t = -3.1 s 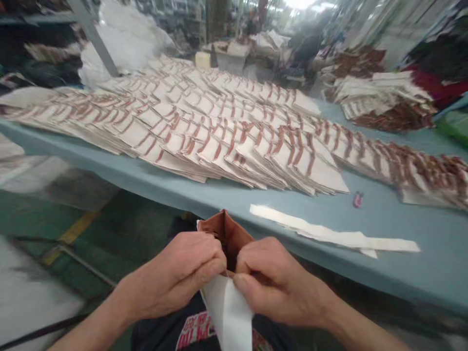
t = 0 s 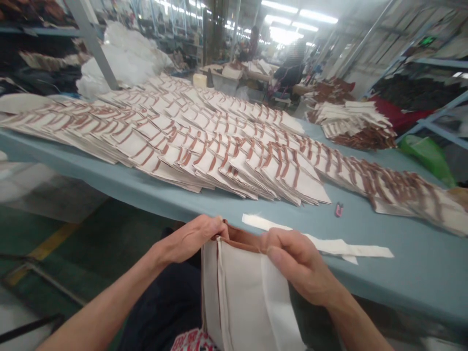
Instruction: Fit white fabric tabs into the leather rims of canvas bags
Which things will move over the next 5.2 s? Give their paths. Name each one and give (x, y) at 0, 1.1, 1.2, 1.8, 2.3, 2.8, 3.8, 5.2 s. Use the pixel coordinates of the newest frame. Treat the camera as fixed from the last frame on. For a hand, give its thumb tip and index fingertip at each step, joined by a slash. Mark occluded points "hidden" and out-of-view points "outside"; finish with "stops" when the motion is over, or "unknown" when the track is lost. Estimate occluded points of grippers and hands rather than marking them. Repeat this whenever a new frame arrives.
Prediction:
canvas bag with brown leather rim: (240, 291) (221, 317) (219, 320) (216, 304) (226, 296) (225, 299) (225, 307) (218, 306)
white fabric tab: (279, 307) (271, 338) (267, 344) hidden hidden hidden (279, 318) (282, 327)
left hand: (225, 218)/(218, 252) (227, 273)/(214, 280) (222, 272)/(209, 280) (214, 260)/(211, 267) (213, 246)/(210, 255) (212, 242)/(212, 255) (200, 256)/(212, 260) (216, 263)/(198, 275)
right hand: (268, 247)/(283, 264) (248, 264)/(248, 269) (237, 270)/(243, 278) (223, 256)/(225, 264) (228, 243)/(231, 255) (229, 246)/(226, 249) (227, 265)/(228, 267) (231, 255)/(237, 272)

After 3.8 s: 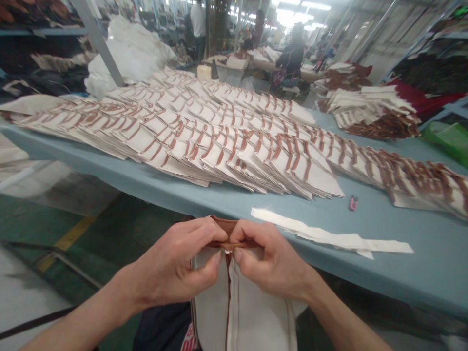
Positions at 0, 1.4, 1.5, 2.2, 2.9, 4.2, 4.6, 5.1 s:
canvas bag with brown leather rim: (240, 297) (235, 296) (235, 296) (240, 295) (229, 286) (221, 300) (219, 294) (215, 296)
white fabric tab: (296, 310) (303, 319) (304, 320) hidden hidden hidden hidden hidden
left hand: (213, 248)/(224, 251) (231, 253)/(212, 265) (233, 255)/(215, 267) (242, 249)/(236, 264) (220, 217)/(206, 246) (227, 251)/(209, 268) (229, 241)/(216, 263) (228, 239)/(218, 262)
right hand: (240, 256)/(242, 259) (248, 246)/(251, 264) (247, 249)/(252, 263) (244, 242)/(258, 258) (249, 245)/(271, 263) (246, 238)/(238, 242) (235, 241)/(232, 246) (235, 234)/(237, 255)

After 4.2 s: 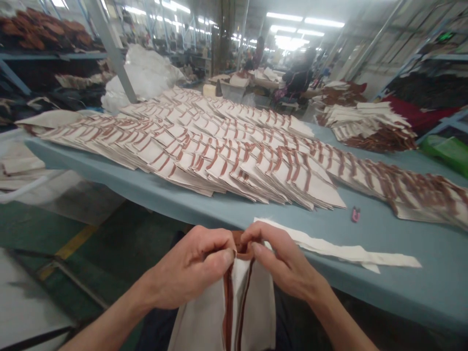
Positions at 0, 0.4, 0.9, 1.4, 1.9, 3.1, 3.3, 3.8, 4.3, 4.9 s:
canvas bag with brown leather rim: (228, 302) (227, 294) (222, 298) (222, 295) (230, 275) (228, 293) (226, 292) (234, 301) (231, 309) (233, 293)
left hand: (234, 254)/(217, 270) (235, 246)/(223, 266) (234, 245)/(224, 267) (227, 245)/(222, 258) (233, 235)/(235, 247) (224, 248)/(244, 251) (223, 245)/(227, 254) (242, 246)/(230, 259) (252, 252)/(234, 261) (253, 248)/(233, 262)
right hand: (250, 245)/(242, 248) (240, 246)/(238, 251) (241, 240)/(242, 261) (246, 240)/(243, 252) (249, 245)/(255, 247) (245, 252)/(246, 254) (247, 255)/(246, 257) (249, 258)/(250, 261) (252, 265)/(253, 269) (252, 252)/(257, 262)

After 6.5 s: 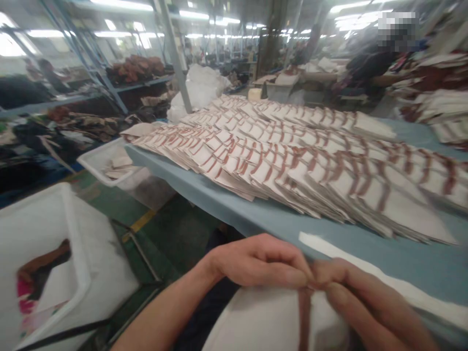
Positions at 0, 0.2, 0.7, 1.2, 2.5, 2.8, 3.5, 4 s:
canvas bag with brown leather rim: (282, 317) (284, 306) (286, 312) (280, 304) (272, 301) (269, 296) (291, 290) (288, 289)
left hand: (312, 287)/(302, 295) (308, 276)/(294, 289) (303, 272)/(293, 282) (302, 268)/(290, 274) (298, 271)/(275, 276) (293, 256)/(272, 267) (290, 256)/(281, 264) (278, 257)/(278, 265)
right hand: (318, 283)/(315, 291) (318, 275)/(320, 297) (311, 278)/(327, 302) (307, 265)/(313, 285) (288, 277)/(291, 268) (281, 262)/(290, 263) (298, 258)/(300, 261) (296, 262)/(299, 266)

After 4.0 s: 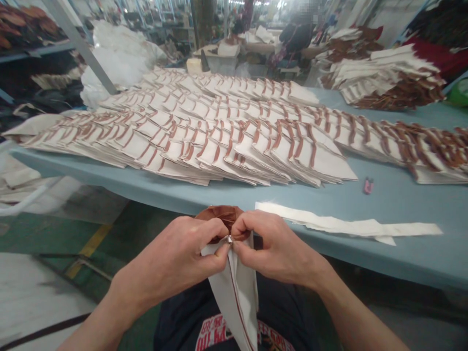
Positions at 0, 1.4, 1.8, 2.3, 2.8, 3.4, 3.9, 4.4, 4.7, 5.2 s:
canvas bag with brown leather rim: (233, 273) (221, 278) (225, 262) (232, 261) (226, 265) (225, 277) (226, 277) (224, 277) (220, 253) (217, 258)
left hand: (222, 244)/(224, 251) (228, 254)/(221, 268) (231, 254)/(226, 272) (235, 250)/(228, 268) (231, 255)/(221, 274) (225, 258)/(216, 277) (222, 245)/(211, 260) (222, 236)/(214, 253) (220, 226)/(219, 243) (218, 238)/(222, 251)
right hand: (240, 242)/(241, 246) (229, 257)/(237, 260) (243, 255)/(243, 261) (240, 249)/(240, 262) (249, 250)/(244, 264) (244, 257)/(239, 262) (231, 247)/(229, 243) (228, 246)/(228, 247) (231, 232)/(230, 230) (235, 245)/(229, 248)

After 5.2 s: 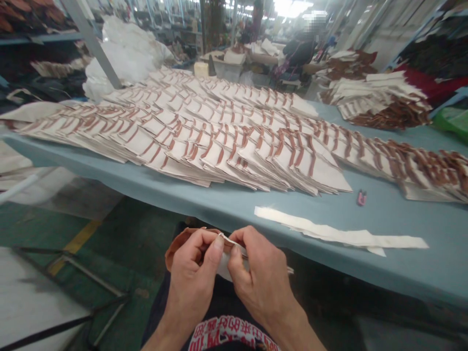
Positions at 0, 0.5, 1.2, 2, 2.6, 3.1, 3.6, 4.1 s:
canvas bag with brown leather rim: (219, 258) (226, 265) (236, 255) (239, 264) (241, 263) (236, 264) (250, 263) (263, 265)
white fabric tab: hidden hidden (198, 244) (202, 245) (199, 248) (193, 248) (203, 247) (215, 244)
white fabric tab: (282, 217) (282, 217) (282, 217) (282, 217) (282, 217) (281, 216) (283, 213) (295, 214)
left hand: (222, 239)/(225, 252) (227, 243)/(229, 259) (242, 243)/(240, 254) (242, 247)/(234, 266) (241, 241)/(236, 259) (242, 234)/(235, 251) (261, 220)/(260, 215) (277, 224)/(275, 208)
right hand: (237, 247)/(231, 250) (239, 257)/(239, 261) (249, 256)/(250, 264) (241, 259)/(246, 272) (265, 218)/(267, 216) (265, 210)/(263, 216) (274, 207)/(272, 213) (280, 200)/(281, 209)

